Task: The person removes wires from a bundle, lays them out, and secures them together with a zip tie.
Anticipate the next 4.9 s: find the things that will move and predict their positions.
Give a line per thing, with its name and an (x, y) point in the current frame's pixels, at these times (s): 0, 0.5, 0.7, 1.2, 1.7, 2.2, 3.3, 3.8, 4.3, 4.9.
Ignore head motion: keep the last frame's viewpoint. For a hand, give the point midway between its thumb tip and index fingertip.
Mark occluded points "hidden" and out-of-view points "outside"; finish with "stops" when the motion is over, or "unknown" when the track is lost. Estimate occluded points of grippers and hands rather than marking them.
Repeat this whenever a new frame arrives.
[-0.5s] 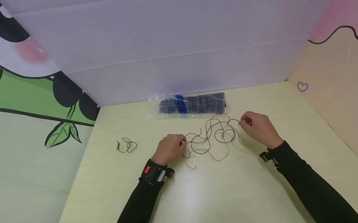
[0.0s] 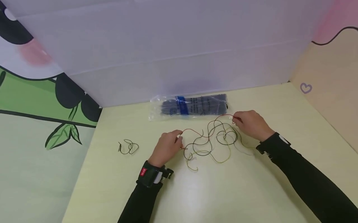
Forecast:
red wire: (211, 130) (213, 145) stops
dark green wire: (129, 147) (129, 147) (129, 147) (138, 147) (174, 131) (188, 123) (208, 127) (213, 128) (212, 134) (211, 134)
left hand: (178, 136) (176, 145) (164, 137) (130, 144) (161, 132) (166, 129) (162, 135) (167, 136) (172, 148) (163, 146)
right hand: (229, 123) (235, 132) (235, 130) (228, 130) (197, 135) (196, 126) (240, 123) (247, 123) (239, 134) (228, 110)

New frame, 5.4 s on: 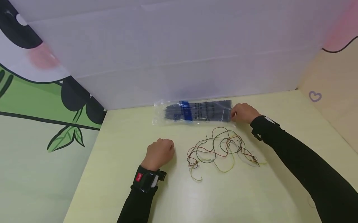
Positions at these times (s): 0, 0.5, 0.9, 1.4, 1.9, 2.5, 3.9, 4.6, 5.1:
black zip tie: hidden (236, 115) (246, 125) (222, 136) (208, 154) (217, 160) (222, 182) (218, 175) (217, 172)
left hand: (164, 151) (165, 151) (170, 143) (190, 137) (187, 138) (202, 150) (201, 155) (193, 144) (197, 147)
right hand: (226, 120) (234, 117) (258, 133) (254, 165) (235, 178) (217, 169) (229, 199) (225, 195) (223, 190)

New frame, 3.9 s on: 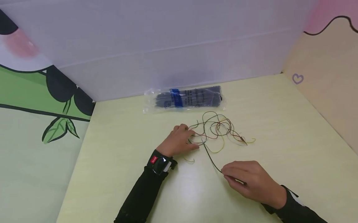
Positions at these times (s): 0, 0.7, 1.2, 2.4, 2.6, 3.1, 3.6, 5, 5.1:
black zip tie: (211, 160) (208, 155) (207, 152) (210, 156) (208, 152) (201, 144) (202, 140) stops
left hand: (192, 140) (184, 130) (187, 133) (186, 128) (186, 127) (186, 119) unknown
right hand: (218, 175) (215, 172) (213, 169) (213, 171) (212, 169) (203, 154) (208, 152) stops

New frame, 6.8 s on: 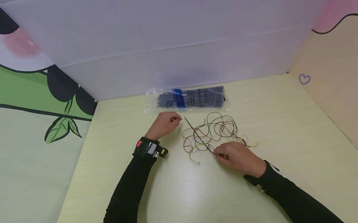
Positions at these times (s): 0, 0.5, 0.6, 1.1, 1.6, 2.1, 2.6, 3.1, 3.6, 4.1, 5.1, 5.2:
black zip tie: (204, 142) (204, 142) (204, 142) (203, 137) (200, 142) (200, 144) (201, 145) (203, 147) (207, 149) (209, 150) (206, 150) (205, 150)
left hand: (177, 123) (186, 122) (184, 123) (183, 118) (193, 121) (198, 129) (200, 130) (201, 131) (201, 132) (202, 134) (200, 134) (199, 134)
right hand: (210, 158) (210, 154) (211, 152) (209, 148) (204, 147) (201, 141) (201, 143) (201, 143) (202, 139) (205, 136) (211, 133) (210, 132)

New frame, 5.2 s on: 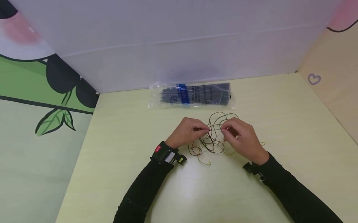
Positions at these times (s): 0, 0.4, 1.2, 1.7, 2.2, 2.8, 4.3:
bundle of thin colored wires: (214, 135) (214, 135) (214, 135) (214, 135) (214, 135) (227, 130) (230, 131)
black zip tie: (210, 149) (209, 149) (206, 145) (205, 142) (214, 132) (221, 125) (242, 118)
right hand: (216, 131) (212, 131) (221, 124) (213, 129) (219, 125) (226, 121) (226, 121)

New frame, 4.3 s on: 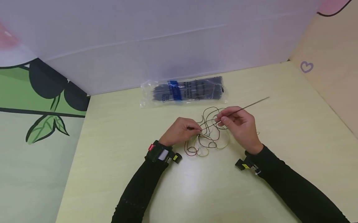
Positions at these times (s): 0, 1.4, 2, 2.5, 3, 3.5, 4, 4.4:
bundle of thin colored wires: (208, 133) (209, 131) (208, 131) (208, 130) (208, 127) (200, 127) (199, 130) (199, 132)
black zip tie: (232, 113) (248, 121) (243, 111) (246, 123) (225, 143) (210, 162) (187, 177) (176, 180)
left hand: (196, 132) (198, 134) (198, 130) (196, 132) (193, 129) (191, 129) (171, 131) (160, 134)
right hand: (216, 117) (212, 123) (210, 123) (211, 122) (205, 120) (194, 131) (211, 133) (220, 134)

